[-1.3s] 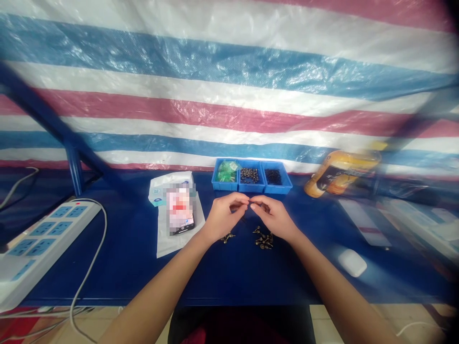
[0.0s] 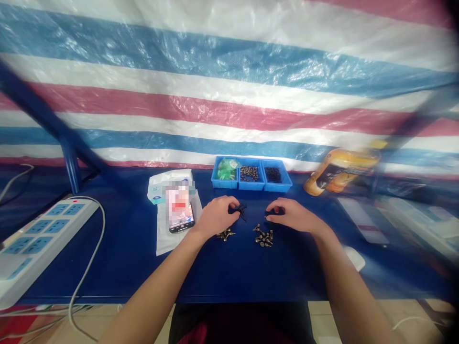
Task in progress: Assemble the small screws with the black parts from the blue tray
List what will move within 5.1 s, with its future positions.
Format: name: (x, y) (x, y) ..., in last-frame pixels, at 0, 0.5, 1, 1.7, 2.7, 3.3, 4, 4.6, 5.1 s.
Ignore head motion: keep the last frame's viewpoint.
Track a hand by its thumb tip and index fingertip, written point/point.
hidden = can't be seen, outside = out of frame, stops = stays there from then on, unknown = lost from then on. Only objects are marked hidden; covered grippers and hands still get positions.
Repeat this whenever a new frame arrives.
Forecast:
small screw with black sleeve: hidden (264, 212) (261, 212) (256, 214) (255, 202) (248, 204) (262, 211) (251, 215) (251, 215)
left hand: (237, 212)/(240, 207) (238, 213)/(240, 207) (240, 212)/(241, 206) (240, 209)/(239, 205) (258, 214)/(255, 213) (251, 209)/(248, 217) (247, 204)/(245, 211) (248, 205)/(247, 212) (245, 203)/(244, 210)
right hand: (269, 217)/(268, 213) (265, 214)/(263, 214) (267, 209)/(265, 210) (265, 214)/(262, 217) (254, 202)/(253, 199) (249, 205)/(249, 202) (260, 193)/(267, 207) (270, 190)/(268, 192) (272, 211)/(261, 212)

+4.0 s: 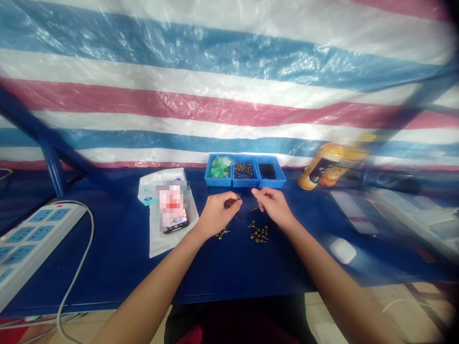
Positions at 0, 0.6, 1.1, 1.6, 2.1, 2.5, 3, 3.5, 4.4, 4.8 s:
small screw with black sleeve: (254, 208) (244, 213) stops
small brass screw: (238, 197) (240, 198) (236, 197) (236, 197) (236, 197) (237, 197) (244, 205) (246, 204) (244, 202) (241, 197)
left hand: (241, 202)/(239, 209) (241, 203)/(241, 210) (239, 201)/(238, 207) (238, 202)/(237, 208) (237, 201)/(236, 208) (238, 202)/(238, 209) (246, 210)/(241, 219) (246, 208)/(244, 215) (245, 204)/(246, 209) (243, 202)/(243, 210)
right hand: (253, 191)/(261, 204) (264, 186)/(261, 189) (267, 207)/(256, 209) (261, 210)/(257, 212) (264, 197)/(265, 196) (278, 180)/(280, 180) (248, 207)/(244, 206) (250, 205)/(252, 206) (247, 205)/(248, 203) (248, 202)/(246, 201)

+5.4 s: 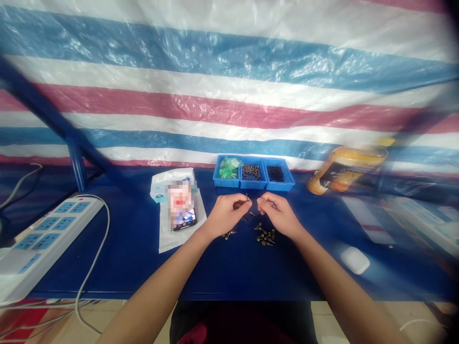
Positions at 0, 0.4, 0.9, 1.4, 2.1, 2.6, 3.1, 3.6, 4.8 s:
left hand: (250, 203)/(252, 209) (249, 200)/(249, 206) (251, 206)/(251, 212) (252, 207)/(250, 217) (252, 207)/(256, 207) (244, 208)/(248, 208) (242, 210)/(248, 212) (241, 209)/(248, 212) (244, 204)/(250, 205)
right hand: (259, 199)/(262, 210) (280, 184)/(279, 194) (260, 200)/(257, 196) (257, 206)/(253, 205) (278, 183)/(277, 179) (249, 218)/(252, 215) (252, 212)/(251, 215) (253, 207)/(255, 205) (266, 192)/(269, 182)

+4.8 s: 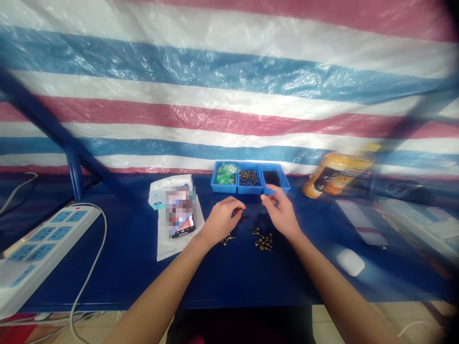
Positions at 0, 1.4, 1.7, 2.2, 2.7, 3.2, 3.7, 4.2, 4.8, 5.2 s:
left hand: (241, 210)/(247, 211) (244, 204)/(245, 204) (240, 203)/(242, 204) (242, 220)/(242, 214) (237, 218)/(243, 218) (237, 217)/(244, 217) (243, 212)/(246, 211) (249, 210)/(247, 207) (242, 201)/(242, 203) (238, 214)/(240, 209)
right hand: (262, 197)/(265, 187) (266, 194)/(267, 199) (267, 195)/(266, 197) (260, 222)/(258, 224) (259, 208)/(253, 209) (267, 195)/(270, 205) (252, 215)/(253, 213) (250, 218)/(253, 222) (274, 190)/(276, 189) (261, 199)/(260, 199)

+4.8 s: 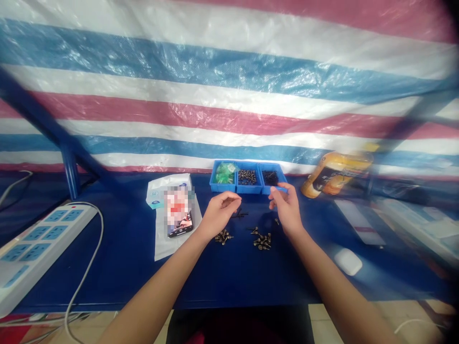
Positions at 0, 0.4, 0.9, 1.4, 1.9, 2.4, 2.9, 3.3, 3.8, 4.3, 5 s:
small black plastic part: hidden hidden hidden (239, 202) (246, 207) (258, 201) hidden hidden hidden hidden hidden
left hand: (241, 200)/(241, 202) (237, 213)/(239, 208) (235, 212)/(237, 215) (236, 206)/(240, 206) (248, 208)/(245, 200) (241, 199)/(241, 200) (240, 213)/(245, 211) (238, 214)/(243, 216) (240, 211)/(242, 209) (247, 205)/(245, 206) (237, 209)/(241, 206)
right hand: (273, 189)/(275, 188) (260, 199)/(259, 198) (258, 202)/(256, 203) (255, 205)/(253, 205) (249, 212)/(244, 210) (263, 195)/(266, 205) (265, 195)/(263, 194) (261, 198)/(260, 198) (256, 204)/(253, 203) (251, 209)/(249, 210) (264, 195)/(263, 197)

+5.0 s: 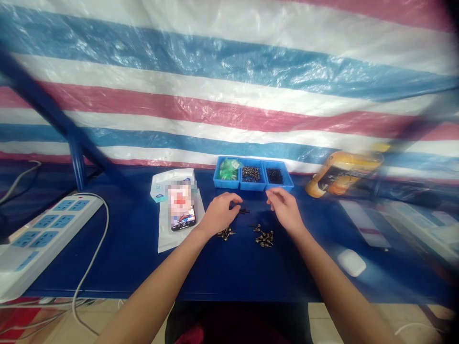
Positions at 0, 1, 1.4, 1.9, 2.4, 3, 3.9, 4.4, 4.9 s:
left hand: (240, 206)/(244, 203) (243, 212)/(242, 215) (243, 207)/(245, 209) (245, 208)/(247, 210) (248, 206)/(252, 208) stops
right hand: (268, 193)/(267, 195) (254, 209)/(252, 213) (260, 201)/(255, 200) (272, 189)/(274, 199) (254, 208)/(250, 205) (254, 206)/(253, 206) (255, 205)/(251, 203) (253, 208)/(249, 207) (254, 204)/(251, 203)

